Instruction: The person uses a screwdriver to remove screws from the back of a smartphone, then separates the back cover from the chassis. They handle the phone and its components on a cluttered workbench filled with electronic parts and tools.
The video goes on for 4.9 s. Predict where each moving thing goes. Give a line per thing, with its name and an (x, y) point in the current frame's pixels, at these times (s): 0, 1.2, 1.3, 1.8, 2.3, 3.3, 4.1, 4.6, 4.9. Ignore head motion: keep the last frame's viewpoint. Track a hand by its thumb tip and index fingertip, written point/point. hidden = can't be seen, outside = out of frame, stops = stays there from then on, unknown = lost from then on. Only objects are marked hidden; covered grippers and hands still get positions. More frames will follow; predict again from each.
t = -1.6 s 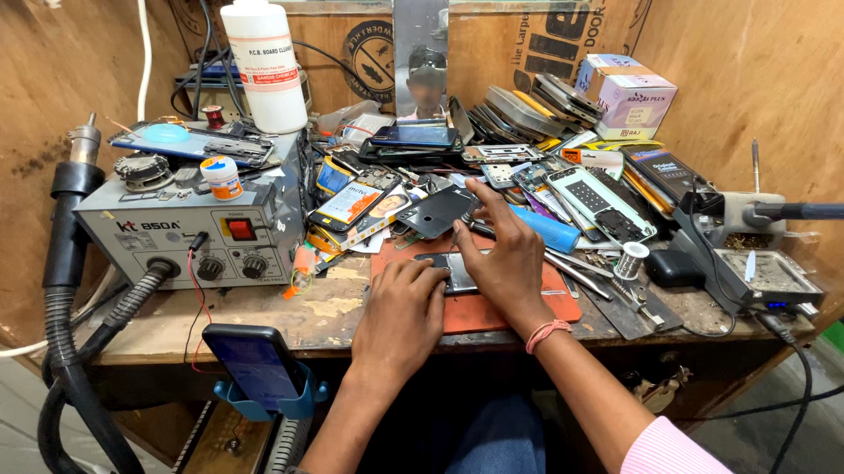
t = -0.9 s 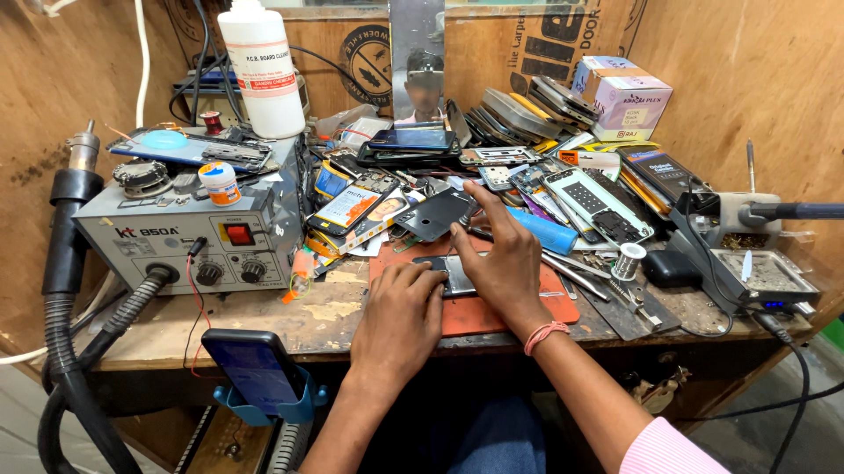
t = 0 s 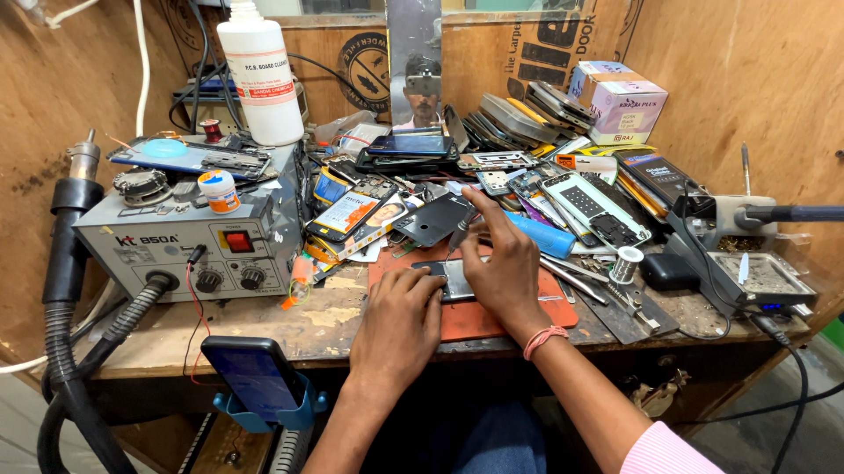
right hand: (469, 233)/(467, 185) (454, 238)/(466, 188) (467, 236)/(467, 186) (459, 236)/(467, 189) (473, 238)/(466, 188) (464, 228)/(479, 186) (471, 226)/(489, 194) stops

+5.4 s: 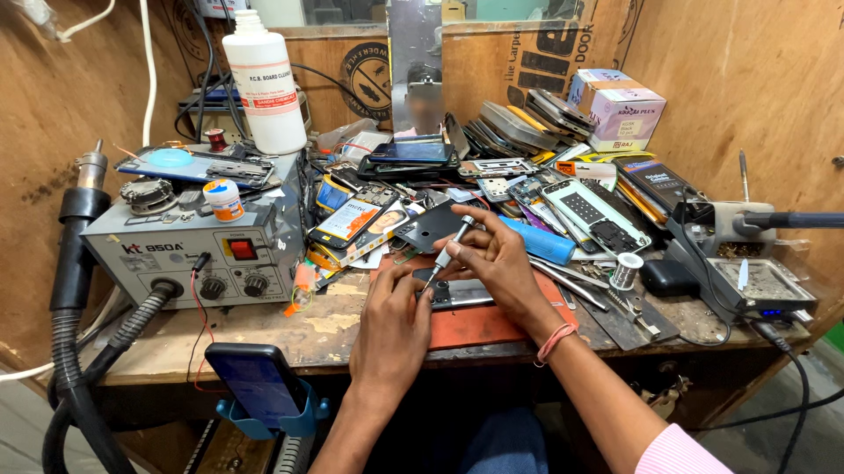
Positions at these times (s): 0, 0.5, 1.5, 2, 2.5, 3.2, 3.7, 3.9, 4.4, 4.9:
smartphone with exposed silver back: (455, 287) (460, 292) (458, 288) (458, 288) (459, 286) (464, 283) (467, 279) (456, 274) (427, 255) (427, 264)
small precision screwdriver: (448, 252) (465, 244) (475, 236) (473, 237) (483, 233) (499, 230) (518, 223) (507, 228) (513, 249) (488, 288)
left hand: (429, 294)/(423, 286) (421, 293)/(416, 282) (349, 312)/(348, 312) (403, 290)/(401, 283) (420, 297)/(418, 277) (454, 310)/(424, 252) (451, 294)/(445, 257) (431, 287)/(422, 253) (403, 270)/(388, 242) (407, 270)/(390, 249)
right hand: (452, 247)/(454, 211) (470, 237)/(477, 203) (478, 229)/(493, 201) (473, 231)/(486, 200) (486, 223)/(509, 192) (503, 223)/(520, 202) (520, 219)/(545, 196) (504, 222)/(517, 209) (541, 210)/(509, 217) (489, 231)/(494, 234)

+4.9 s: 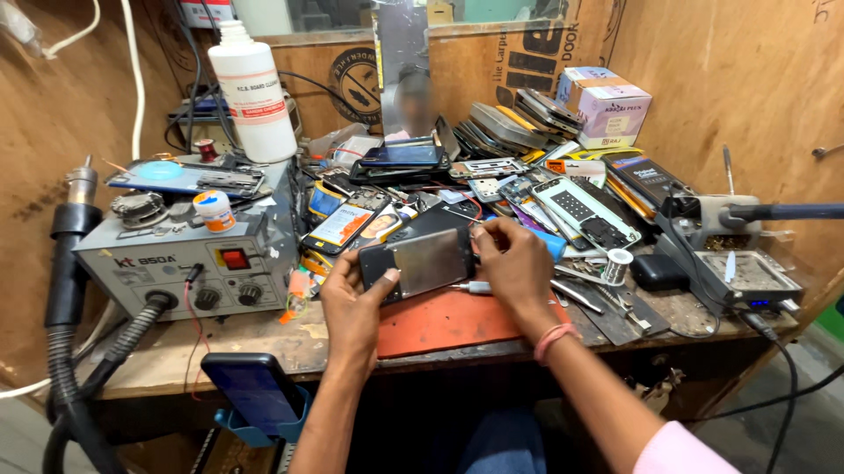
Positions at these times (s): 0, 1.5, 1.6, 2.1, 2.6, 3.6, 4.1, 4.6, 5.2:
smartphone with exposed silver back: (417, 265) (417, 270) (417, 270) (418, 271) (430, 266) (439, 263) stops
small precision screwdriver: (477, 287) (501, 252) (502, 252) (502, 252) hidden hidden hidden hidden hidden
thin metal pry blade: hidden hidden hidden (526, 304) (508, 253) (437, 239) stops
left hand: (396, 272)/(379, 251) (396, 279)/(377, 257) (397, 279)/(377, 256) (400, 280)/(380, 257) (416, 263)/(398, 246) (435, 259)/(423, 247) stops
right hand: (477, 230)/(483, 233) (515, 259)/(513, 252) (524, 277)/(522, 271) (543, 303)/(543, 296) (513, 247)/(517, 246) (457, 244)/(451, 233) stops

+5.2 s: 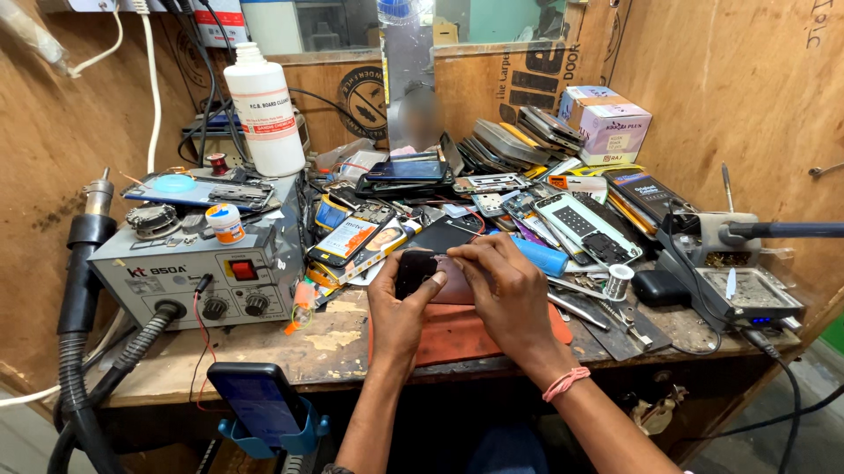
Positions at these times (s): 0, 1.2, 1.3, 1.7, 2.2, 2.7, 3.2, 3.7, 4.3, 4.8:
right hand: (458, 261)/(455, 250) (458, 262)/(457, 251) (457, 261)/(456, 251) (458, 259)/(456, 249) (456, 251)/(454, 246) (454, 255)/(453, 251) (468, 256)/(461, 245) (469, 260)/(461, 246) (467, 259)/(459, 249) (475, 265)/(460, 247)

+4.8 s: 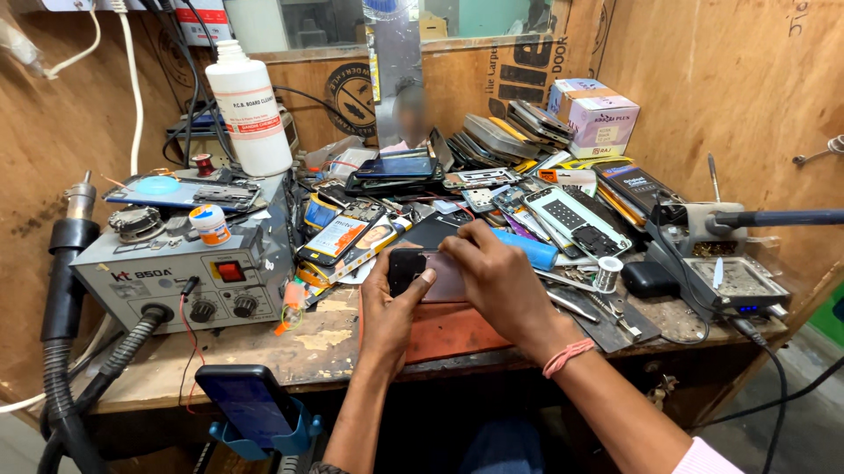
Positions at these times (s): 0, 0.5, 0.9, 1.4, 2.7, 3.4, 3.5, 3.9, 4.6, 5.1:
thin metal pry blade: (437, 252) (440, 250) (440, 251) (451, 246) (493, 261) hidden hidden hidden hidden hidden
left hand: (433, 271)/(423, 251) (435, 274)/(425, 257) (436, 275)/(426, 258) (435, 274)/(425, 260) (424, 270)/(413, 247) (420, 270)/(409, 247) (420, 270)/(410, 247) (422, 269)/(410, 250) (392, 254)/(407, 246) (395, 253)/(407, 245)
right hand: (464, 261)/(448, 244) (456, 248)/(448, 244) (458, 249)/(446, 244) (466, 230)/(459, 231) (499, 262)/(494, 262) (503, 261)/(506, 254) (504, 260)/(508, 254) (507, 257)/(503, 254) (508, 252)/(493, 253) (505, 249)/(505, 247)

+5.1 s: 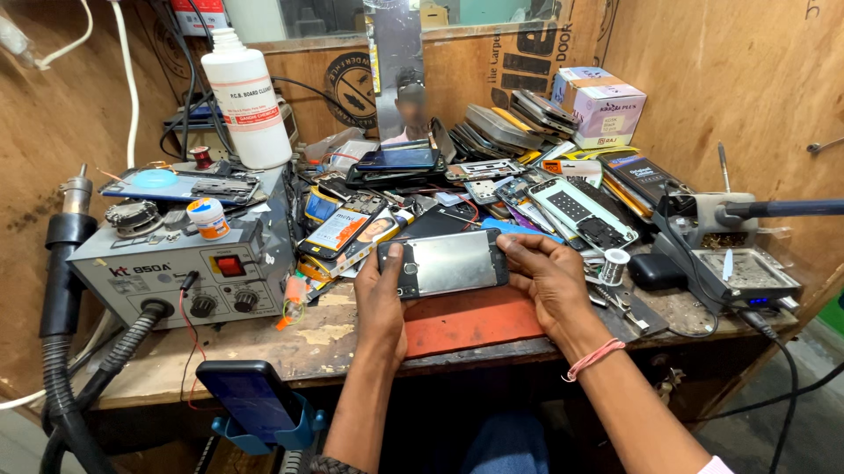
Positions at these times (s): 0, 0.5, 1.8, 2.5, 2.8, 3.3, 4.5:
smartphone with exposed silver back: (443, 263) (447, 270) (447, 270) (450, 278) stops
left hand: (395, 246)/(407, 237) (405, 249)/(414, 233) (404, 248)/(413, 232) (431, 272)/(411, 240) (453, 282)/(427, 255) stops
right hand: (508, 243)/(507, 241) (510, 243)/(509, 240) (521, 239)/(523, 236) (512, 243)/(513, 237) (511, 244)/(512, 235) (509, 245)/(510, 235) (493, 245)/(491, 234)

